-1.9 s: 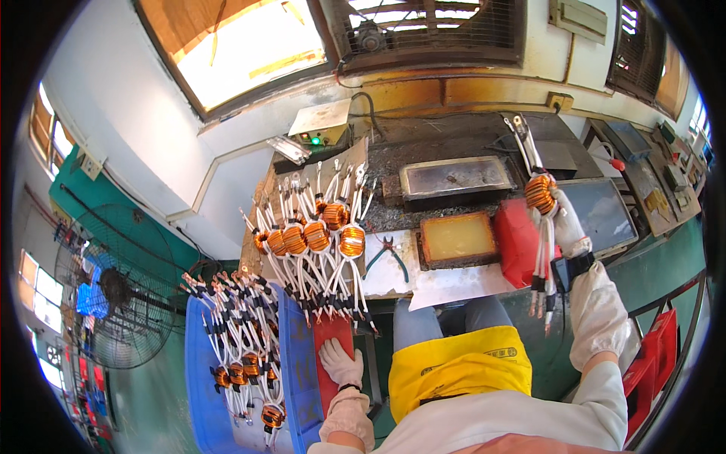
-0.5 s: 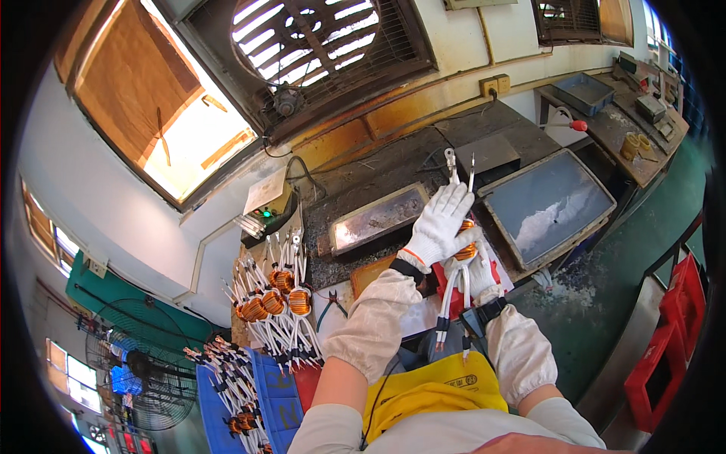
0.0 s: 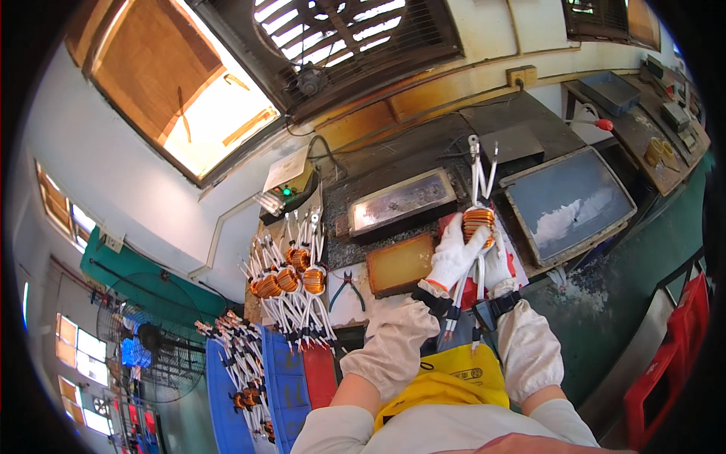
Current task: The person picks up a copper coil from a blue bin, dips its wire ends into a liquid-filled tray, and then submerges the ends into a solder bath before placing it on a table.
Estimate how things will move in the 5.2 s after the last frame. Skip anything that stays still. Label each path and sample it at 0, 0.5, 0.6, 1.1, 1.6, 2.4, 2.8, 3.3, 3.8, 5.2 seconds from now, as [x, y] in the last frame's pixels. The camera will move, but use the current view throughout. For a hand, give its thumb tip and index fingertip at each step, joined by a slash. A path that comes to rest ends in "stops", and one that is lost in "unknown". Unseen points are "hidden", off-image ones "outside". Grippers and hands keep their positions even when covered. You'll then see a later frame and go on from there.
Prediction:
copper coil with white leads: [479, 225] [460, 219] [452, 216] [308, 253] [286, 268] [289, 269] [284, 274] stops
left hand: [486, 231]/[458, 210] [478, 226]/[451, 221] [469, 219]/[450, 220] [329, 245]/[323, 246] [301, 266]/[280, 272] [316, 271]/[286, 268] [318, 297]/[287, 287] [278, 399]/[276, 401] [281, 429]/[279, 433] [284, 422]/[273, 423]
right hand: [497, 229]/[476, 219] [486, 222]/[464, 218] [484, 222]/[462, 224] [479, 222]/[457, 230] [484, 223]/[464, 228] [487, 222]/[467, 226] [486, 220]/[466, 224] [490, 218]/[471, 219] [483, 219]/[464, 221] [493, 214]/[476, 214]

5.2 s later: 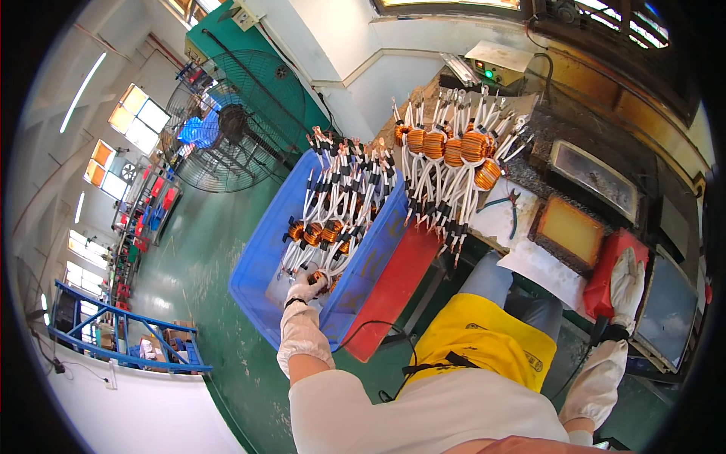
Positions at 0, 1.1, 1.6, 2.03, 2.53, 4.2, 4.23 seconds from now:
copper coil with white leads: [319, 280] [423, 275] [494, 289] [488, 281] [480, 275] [555, 319] [551, 321]
left hand: [326, 279]/[311, 272] [416, 274]/[413, 251] [489, 283]/[489, 269] [481, 269]/[478, 255] [473, 269]/[468, 253] [489, 248]/[492, 237] [490, 252]/[494, 243]
right hand: [639, 262]/[629, 247] [540, 280]/[538, 245] [576, 280]/[570, 264] [575, 288]/[572, 268] [596, 292]/[591, 277] [531, 330]/[556, 305] [532, 329]/[557, 304]

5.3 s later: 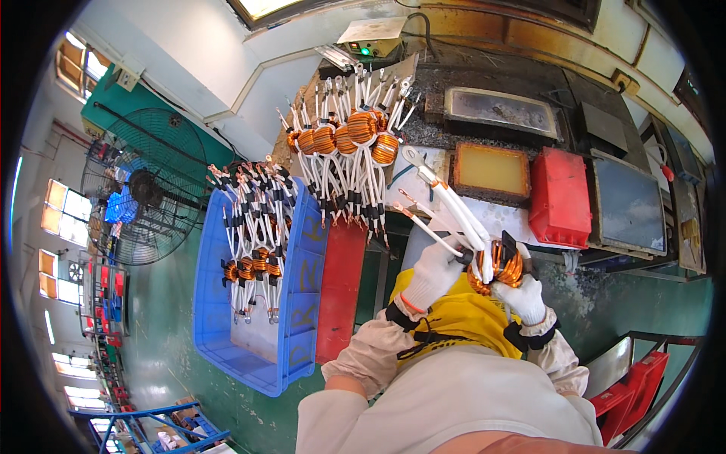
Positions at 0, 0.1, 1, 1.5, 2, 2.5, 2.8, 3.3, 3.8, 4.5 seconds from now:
copper coil with white leads: [499, 268] [499, 270] [544, 249] [575, 211] [571, 200] stops
left hand: [461, 258]/[467, 243] [459, 258]/[467, 245] [469, 210]/[470, 199] [511, 248]/[510, 230] [541, 187]/[546, 165] [544, 188]/[546, 169] stops
right hand: [491, 289]/[501, 251] [491, 291]/[498, 254] [533, 263]/[551, 231] [567, 224]/[578, 200] [567, 212]/[576, 188] [566, 209]/[576, 186] stops

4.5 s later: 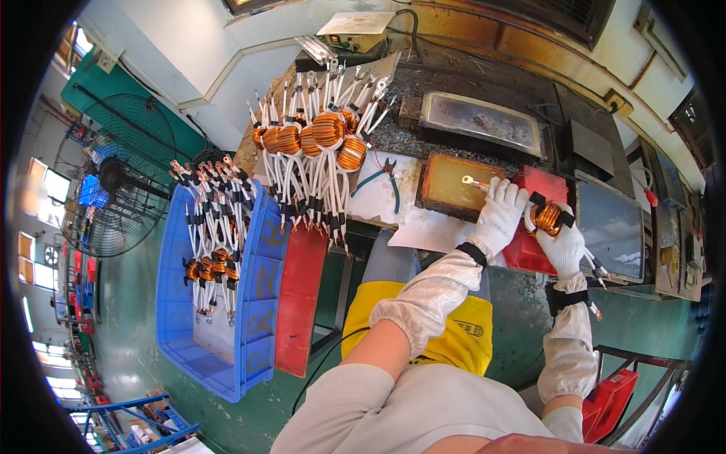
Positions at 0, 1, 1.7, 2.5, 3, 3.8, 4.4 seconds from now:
copper coil with white leads: [549, 218] [555, 220] [541, 183] [540, 165] stops
left hand: [519, 208]/[521, 190] [475, 211]/[486, 183] [314, 272]/[299, 257] [319, 270]/[304, 257] stops
right hand: [542, 229]/[555, 206] [545, 224]/[555, 208] [534, 193]/[548, 176] [530, 164]/[549, 168] [528, 162]/[549, 169] [525, 162]/[543, 168] [538, 167]/[547, 167]

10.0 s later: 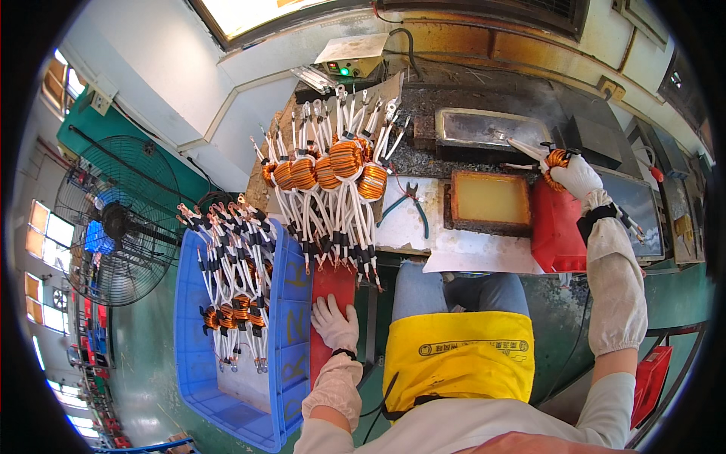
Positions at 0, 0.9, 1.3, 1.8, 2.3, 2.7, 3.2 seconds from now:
right hand: [551, 167]/[558, 165] [552, 168]/[563, 168] [549, 167]/[558, 165] [551, 168]/[559, 166] [551, 168]/[559, 166] [554, 172]/[561, 168] [560, 180]/[568, 169]

